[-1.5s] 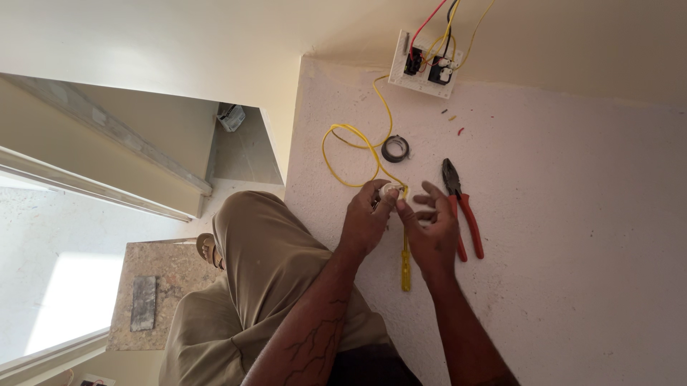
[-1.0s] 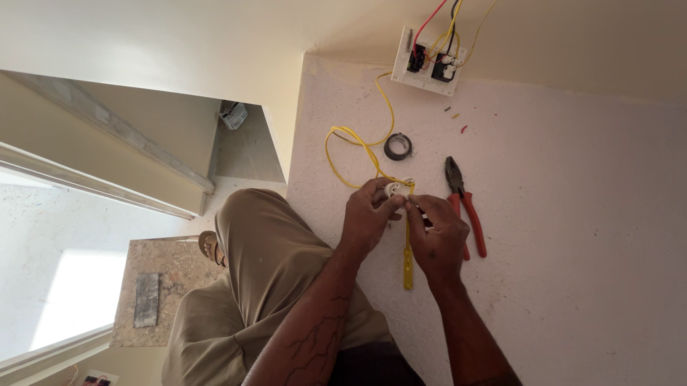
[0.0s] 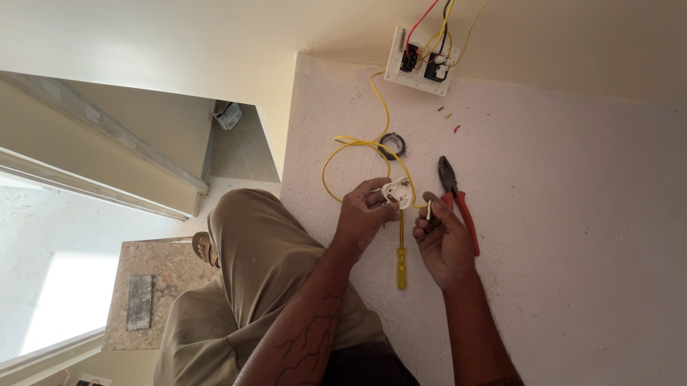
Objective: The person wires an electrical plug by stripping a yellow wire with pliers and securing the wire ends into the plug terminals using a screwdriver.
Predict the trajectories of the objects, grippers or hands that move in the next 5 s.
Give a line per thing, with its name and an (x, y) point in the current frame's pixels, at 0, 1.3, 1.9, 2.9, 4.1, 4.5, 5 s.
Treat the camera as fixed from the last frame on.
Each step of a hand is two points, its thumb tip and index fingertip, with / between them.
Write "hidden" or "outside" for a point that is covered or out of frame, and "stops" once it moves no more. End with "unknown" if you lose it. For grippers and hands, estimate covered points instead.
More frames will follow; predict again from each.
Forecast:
yellow wire: (360, 145) (341, 152) (343, 150) (335, 154) stops
right hand: (438, 202)/(426, 195) (409, 205)/(413, 186) (409, 210)/(412, 198) (411, 212)/(406, 196) (407, 215)/(406, 197) (414, 218)/(408, 198) (405, 205)/(402, 199)

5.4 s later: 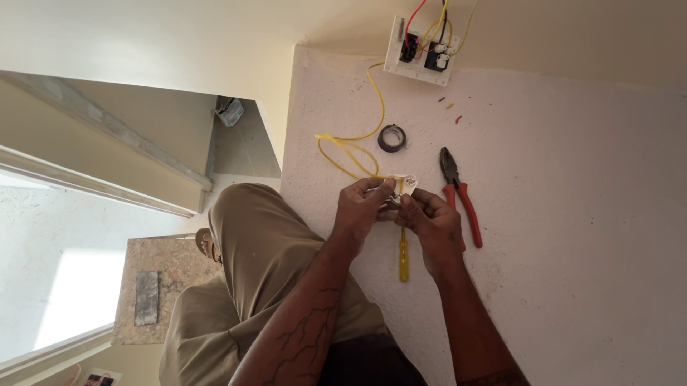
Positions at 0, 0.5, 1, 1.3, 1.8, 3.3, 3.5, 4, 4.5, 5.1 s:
white three-pin plug body: (403, 187) (402, 188) (409, 187) (401, 183) (398, 188) (403, 191) (400, 193) (391, 192) (410, 201) (400, 197)
yellow wire: (336, 144) (334, 144) (338, 142) (337, 143) (341, 143) (348, 143) (349, 143) (353, 141) (385, 125) (358, 129)
left hand: (389, 182)/(391, 184) (385, 182)/(389, 188) (389, 183)/(394, 188) (383, 178)/(389, 180) (385, 183)/(390, 174) (396, 193)/(400, 178) (395, 194)/(399, 180) (395, 196)/(403, 186) (398, 195)/(404, 189) (389, 188)/(400, 190)
right hand: (407, 198)/(407, 192) (379, 211)/(386, 206) (389, 213)/(387, 209) (422, 208)/(427, 199) (406, 192)/(411, 184) (411, 192)/(413, 184) (407, 191)/(410, 185) (393, 185)/(394, 179) (431, 172)/(437, 166) (398, 188)/(404, 181)

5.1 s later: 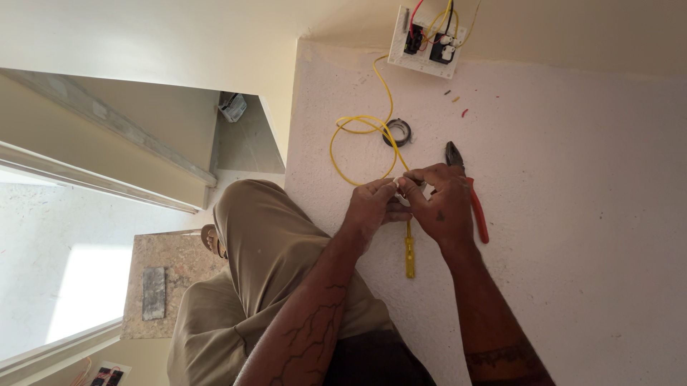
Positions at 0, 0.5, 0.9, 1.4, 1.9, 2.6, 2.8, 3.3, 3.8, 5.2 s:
yellow wire: (362, 123) (362, 123) (356, 125) (354, 125) (354, 125) (353, 125) (358, 124) (361, 124) (356, 123) (347, 130)
right hand: (403, 182)/(409, 176) (412, 185)/(408, 178) (418, 177)/(422, 164) (410, 184)/(403, 174) (411, 185)/(403, 175) (401, 185)/(399, 172) (404, 185)/(401, 174) (406, 187)/(406, 178) (417, 186)/(414, 167) (405, 194)/(403, 175)

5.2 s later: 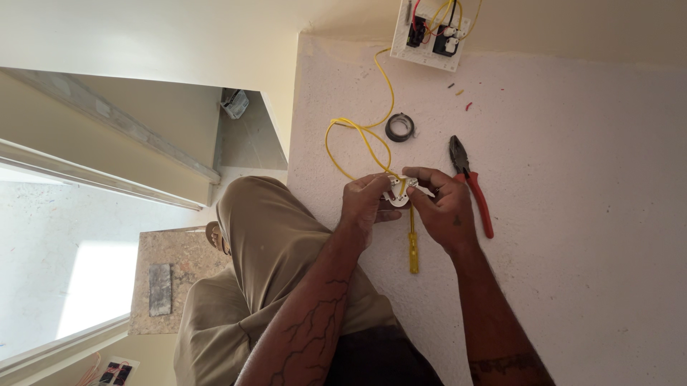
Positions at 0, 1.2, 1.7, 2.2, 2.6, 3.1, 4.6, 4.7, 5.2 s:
white three-pin plug body: (400, 191) (402, 174) (367, 157) (370, 159) (382, 164) (382, 168) (397, 180) (399, 180) (410, 189)
white plug cover: hidden hidden (384, 194) (409, 182) (411, 174) (410, 186) hidden hidden hidden
yellow wire: (349, 125) (341, 133) (317, 117) (319, 116) (329, 115) (335, 109) (343, 119) (343, 119) (349, 117)
left hand: (388, 179)/(397, 179) (390, 175)/(399, 166) (345, 159)/(359, 149) (342, 158)/(362, 150) (362, 162)/(377, 154) (363, 159)/(378, 172) (381, 165)/(394, 168) (384, 165)/(397, 171) (399, 173)/(410, 174)
right hand: (409, 189)/(406, 170) (410, 184)/(411, 165) (376, 210)/(390, 176) (403, 187)/(417, 176) (428, 164)/(409, 174) (393, 180)/(409, 166) (406, 191)/(398, 173) (407, 192)/(400, 175) (415, 192)/(418, 176)

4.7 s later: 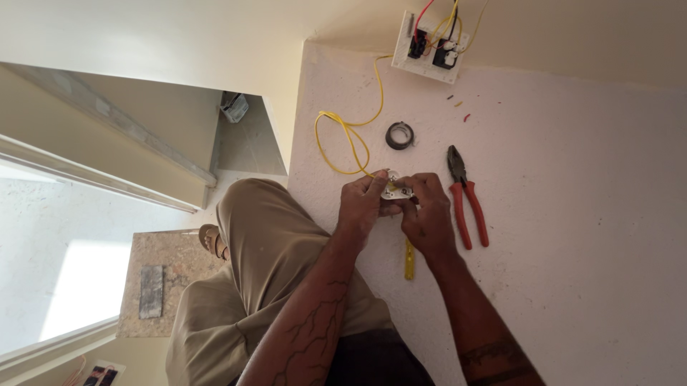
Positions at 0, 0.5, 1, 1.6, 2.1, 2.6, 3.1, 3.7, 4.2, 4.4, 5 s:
white three-pin plug body: (396, 188) (406, 196) (409, 202) (412, 203) (372, 168) (369, 165) (362, 163) (373, 166) (376, 169) (380, 170) (387, 172)
white plug cover: hidden hidden (388, 185) (388, 185) (388, 185) (388, 181) (387, 177) (385, 167) (385, 166) (389, 168) (394, 170)
yellow wire: (342, 125) (349, 124) (352, 125) (350, 131) (304, 135) (302, 136) (296, 137) (305, 134) (307, 131) (310, 131) (316, 129)
left hand: (382, 173)/(394, 179) (396, 181)/(407, 182) (404, 190)/(415, 191) (402, 199)/(414, 194) (361, 170)/(360, 155) (358, 171)/(357, 153) (353, 168)/(349, 152) (364, 171)/(370, 154) (362, 169)/(374, 154) (368, 168)/(381, 155) (384, 171)/(387, 156)
right hand: (403, 200)/(398, 182) (412, 200)/(415, 184) (413, 203)/(415, 200) (415, 201)/(414, 195) (382, 205)/(397, 179) (383, 203)/(389, 170) (377, 191)/(394, 160) (377, 183)/(393, 150) (378, 184)/(398, 153) (381, 186)/(400, 156) (395, 179)/(404, 159)

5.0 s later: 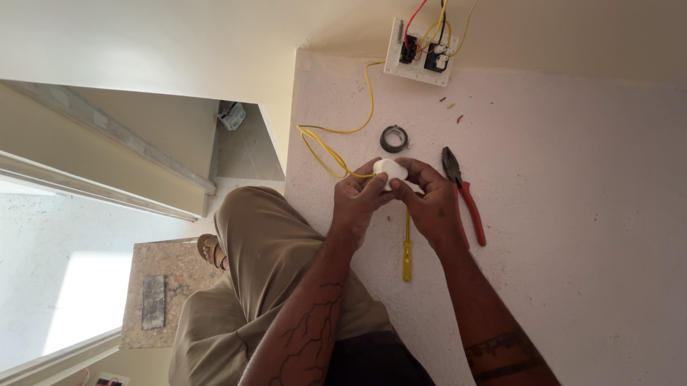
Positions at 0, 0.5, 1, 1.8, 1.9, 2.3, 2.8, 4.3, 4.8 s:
white three-pin plug body: (384, 175) (389, 178) (392, 176) (366, 193) (368, 193) (377, 197) (383, 202) (384, 207) (385, 211)
white plug cover: (391, 173) (395, 183) (386, 180) (361, 194) (363, 194) (373, 198) (377, 203) (379, 208) (379, 212)
yellow wire: (312, 135) (321, 134) (323, 127) (331, 129) (332, 128) (333, 129) (336, 131) (341, 134) (343, 131)
yellow screwdriver: (407, 250) (407, 250) (407, 250) (407, 250) (407, 250) (407, 250) (407, 250) (432, 228) (433, 230)
small metal screw: (389, 219) (389, 219) hidden hidden hidden (404, 198) (389, 201) (385, 207) (386, 211)
left hand: (381, 174)/(384, 159) (381, 183)/(386, 165) (356, 166)/(391, 173) (355, 165)/(368, 175) (357, 166)/(370, 176) (370, 172)/(380, 180) (378, 175)/(388, 184) (381, 183)/(389, 191) (381, 189)/(390, 196)
right hand: (393, 182)/(400, 161) (396, 185)/(404, 168) (385, 187)/(396, 177) (388, 219)/(392, 214) (389, 219)/(395, 217) (404, 199)/(405, 190) (390, 202)/(392, 201) (444, 242)/(442, 238) (449, 242)/(448, 238)

